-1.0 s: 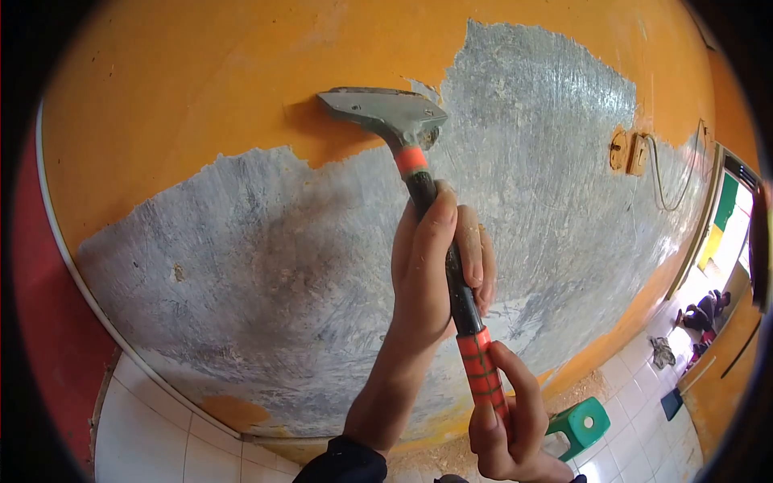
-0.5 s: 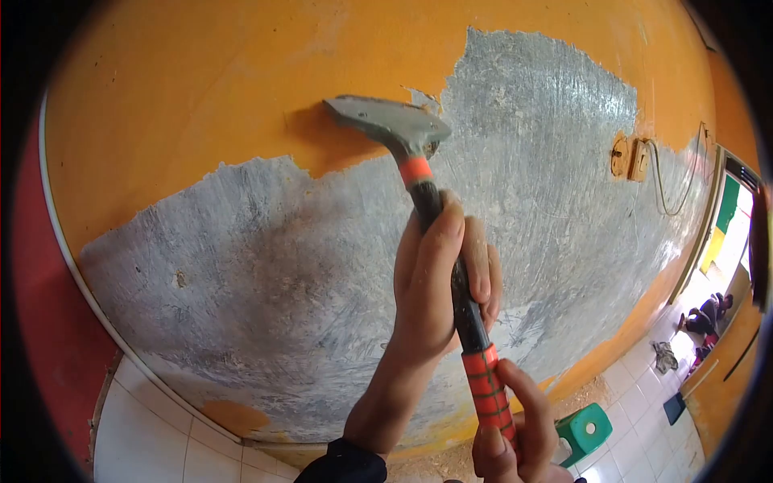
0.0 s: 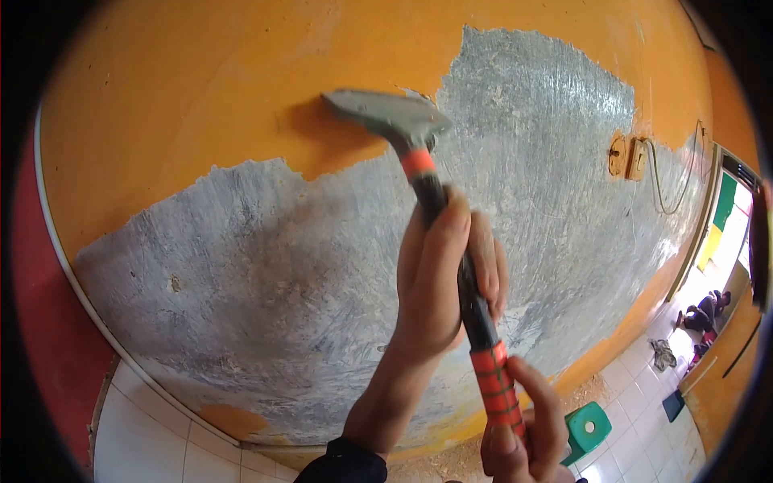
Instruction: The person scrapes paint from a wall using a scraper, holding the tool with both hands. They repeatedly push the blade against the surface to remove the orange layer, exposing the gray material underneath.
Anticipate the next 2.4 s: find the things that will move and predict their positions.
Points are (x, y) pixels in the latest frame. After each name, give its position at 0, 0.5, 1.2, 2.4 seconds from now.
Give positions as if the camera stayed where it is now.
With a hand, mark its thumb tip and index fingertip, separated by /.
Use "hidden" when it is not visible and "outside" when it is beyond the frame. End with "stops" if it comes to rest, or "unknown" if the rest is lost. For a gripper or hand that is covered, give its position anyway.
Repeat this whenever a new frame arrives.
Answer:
paint scraper with black and orange handle: (457, 249) (467, 251) (481, 252) (521, 249)
left hand: (454, 202)/(476, 227) (467, 207)/(483, 233) (477, 193)/(492, 239) (516, 206)/(530, 217)
right hand: (514, 443)/(527, 355) (528, 439)/(533, 355) (534, 422)/(541, 333) (549, 379)/(559, 322)

